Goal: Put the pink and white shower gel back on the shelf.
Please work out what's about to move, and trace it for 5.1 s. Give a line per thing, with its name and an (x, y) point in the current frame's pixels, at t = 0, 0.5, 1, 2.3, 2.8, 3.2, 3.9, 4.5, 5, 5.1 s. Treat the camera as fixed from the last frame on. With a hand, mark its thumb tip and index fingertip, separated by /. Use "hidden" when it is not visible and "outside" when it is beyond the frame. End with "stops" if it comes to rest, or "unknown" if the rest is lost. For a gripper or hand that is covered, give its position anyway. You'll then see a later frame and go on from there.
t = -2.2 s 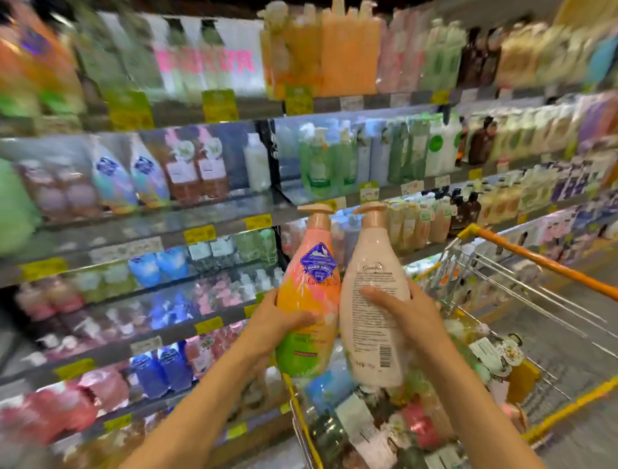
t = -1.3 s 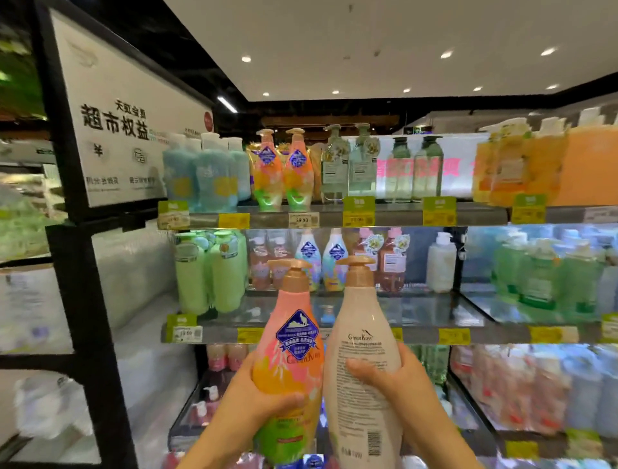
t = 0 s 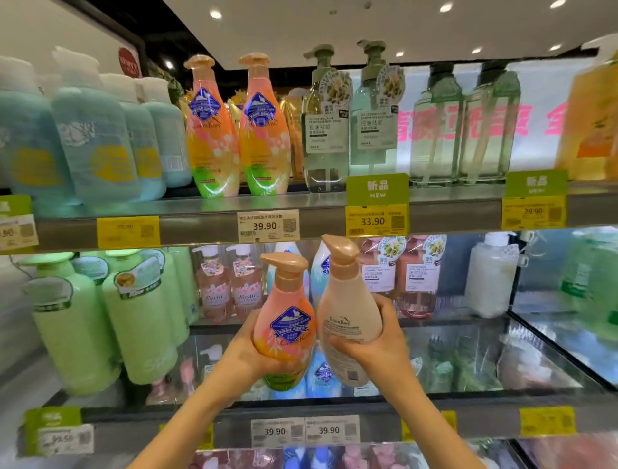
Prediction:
pink-orange pump bottle: (286, 329) (276, 327) (267, 321) (244, 320) (229, 319) (228, 318) (241, 336) (257, 385) (68, 298) outside
white pump bottle with pastel rainbow front: (349, 319) (346, 324) (327, 313) (296, 296) (291, 292) (290, 290) (294, 293) stops
left hand: (297, 369)/(283, 315) (288, 365)/(278, 318) (276, 362)/(270, 318) (250, 361)/(248, 317) (239, 353)/(237, 309) (236, 351)/(234, 306) (249, 372)/(236, 312) (268, 428)/(255, 341) (192, 422)/(173, 255) (149, 317)/(127, 141)
right hand: (327, 344)/(357, 302) (324, 335)/(353, 309) (318, 354)/(354, 316) (275, 336)/(307, 309) (270, 329)/(308, 304) (268, 327)/(307, 301) (249, 373)/(255, 317) (258, 423)/(280, 337) (171, 395)/(194, 255) (140, 282)/(159, 133)

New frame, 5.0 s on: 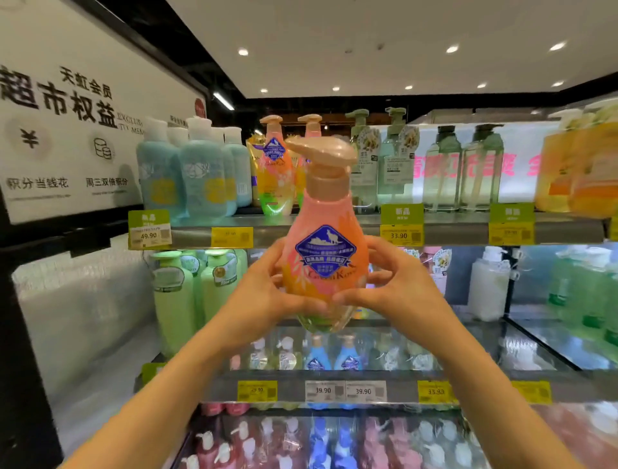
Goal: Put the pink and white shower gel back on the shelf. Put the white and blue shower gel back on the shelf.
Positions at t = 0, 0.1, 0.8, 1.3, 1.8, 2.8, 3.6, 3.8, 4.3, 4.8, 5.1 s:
pink-orange pump bottle: (325, 247) (321, 196) (272, 133) (269, 170) (270, 173) (273, 168) stops
left hand: (330, 317)/(312, 244) (325, 264)/(297, 190) (274, 152)/(267, 134) (273, 179)/(266, 172) (273, 181)/(269, 175) (315, 198)/(314, 200) outside outside outside outside outside
right hand: (327, 300)/(339, 240) (324, 249)/(335, 192) (273, 143)/(277, 132) (269, 174)/(275, 169) (280, 193)/(283, 190) (369, 195)/(366, 200) unknown

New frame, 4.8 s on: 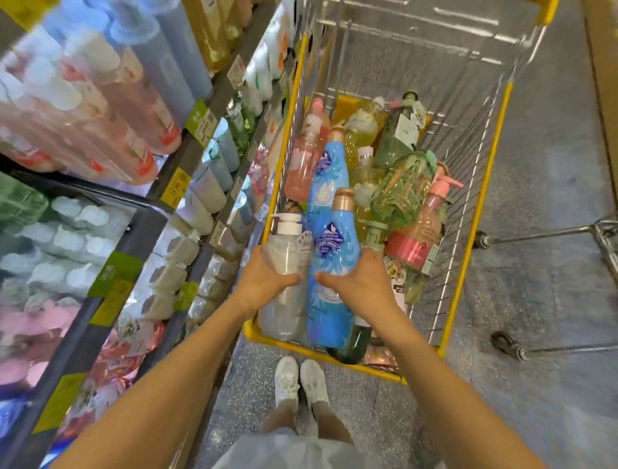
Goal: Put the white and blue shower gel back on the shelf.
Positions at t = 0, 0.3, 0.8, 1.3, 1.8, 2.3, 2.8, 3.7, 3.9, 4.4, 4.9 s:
blue pump bottle: (334, 271) (279, 204) hidden hidden hidden hidden outside outside outside outside outside
translucent white pump bottle: (286, 278) (201, 235) hidden hidden hidden hidden outside outside outside outside outside
left hand: (300, 276)/(273, 247) (220, 225)/(177, 189) unknown
right hand: (304, 273)/(339, 258) (258, 228)/(279, 187) unknown

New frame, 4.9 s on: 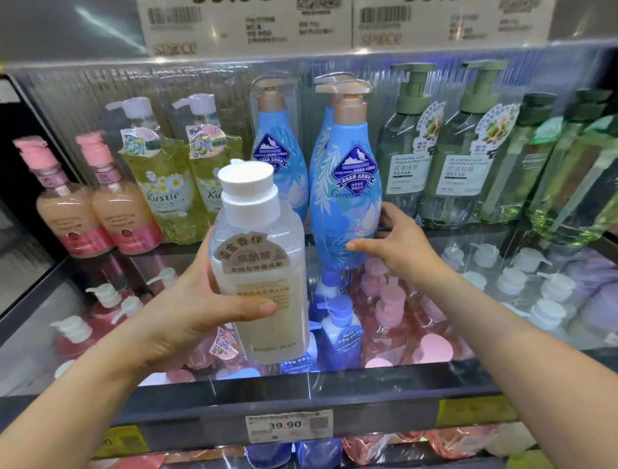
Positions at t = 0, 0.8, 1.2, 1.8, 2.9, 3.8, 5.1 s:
blue pump bottle: (346, 184) (323, 145) stops
translucent white pump bottle: (261, 273) (261, 272) (343, 311) hidden hidden outside outside
left hand: (273, 340)/(270, 237) (274, 337)/(267, 240) outside/(319, 246) unknown
right hand: (344, 248)/(361, 207) (325, 302)/(334, 237) (329, 403)/(330, 303) unknown

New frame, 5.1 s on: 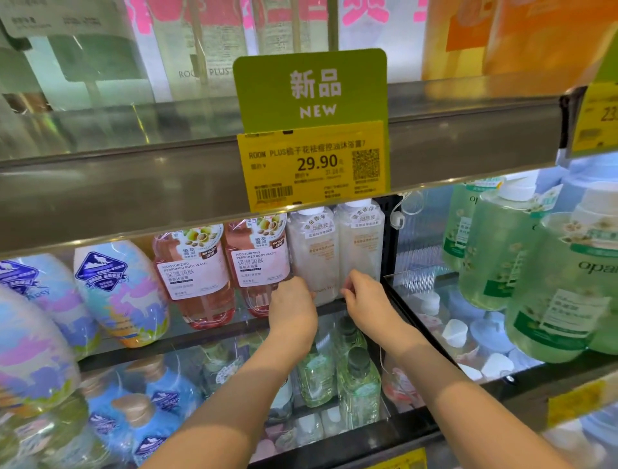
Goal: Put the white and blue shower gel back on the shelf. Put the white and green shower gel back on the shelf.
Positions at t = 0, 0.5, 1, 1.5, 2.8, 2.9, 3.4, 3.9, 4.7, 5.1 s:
left hand: (304, 293)/(300, 293) (317, 323)/(325, 313) unknown
right hand: (343, 287)/(344, 290) (412, 337)/(413, 347) unknown

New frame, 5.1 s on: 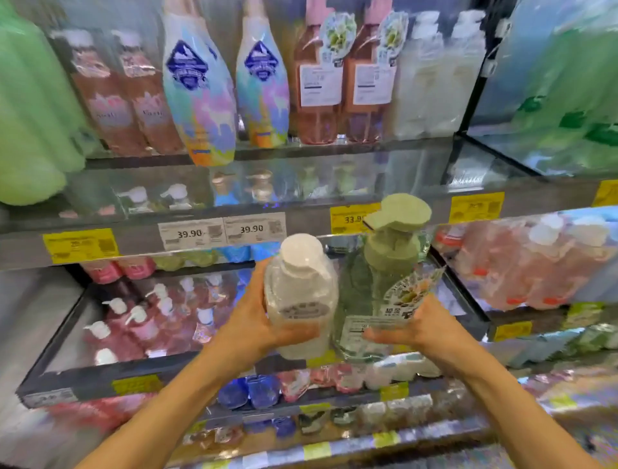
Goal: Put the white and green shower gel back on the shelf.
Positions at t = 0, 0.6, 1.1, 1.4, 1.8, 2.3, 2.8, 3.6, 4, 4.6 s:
translucent white pump bottle: (301, 300) (312, 293) (310, 282) (309, 280) (310, 280) (309, 279) (309, 280) (333, 304) (383, 242) (527, 66)
green pump bottle with white label: (377, 290) (370, 283) (358, 271) (359, 268) (352, 241) (351, 225) (349, 219) (350, 241) hidden hidden
left hand: (319, 334)/(297, 262) (327, 322)/(309, 276) (323, 301)/(311, 267) (322, 315)/(306, 274) (321, 315)/(306, 275) (321, 315)/(306, 276) (321, 314)/(307, 276) (342, 342)/(330, 289) unknown
right hand: (362, 334)/(380, 311) (359, 317)/(366, 292) (352, 305)/(356, 274) (350, 317)/(363, 287) (348, 283)/(358, 255) (347, 268)/(357, 241) (345, 261)/(351, 238) (334, 339)/(330, 312) unknown

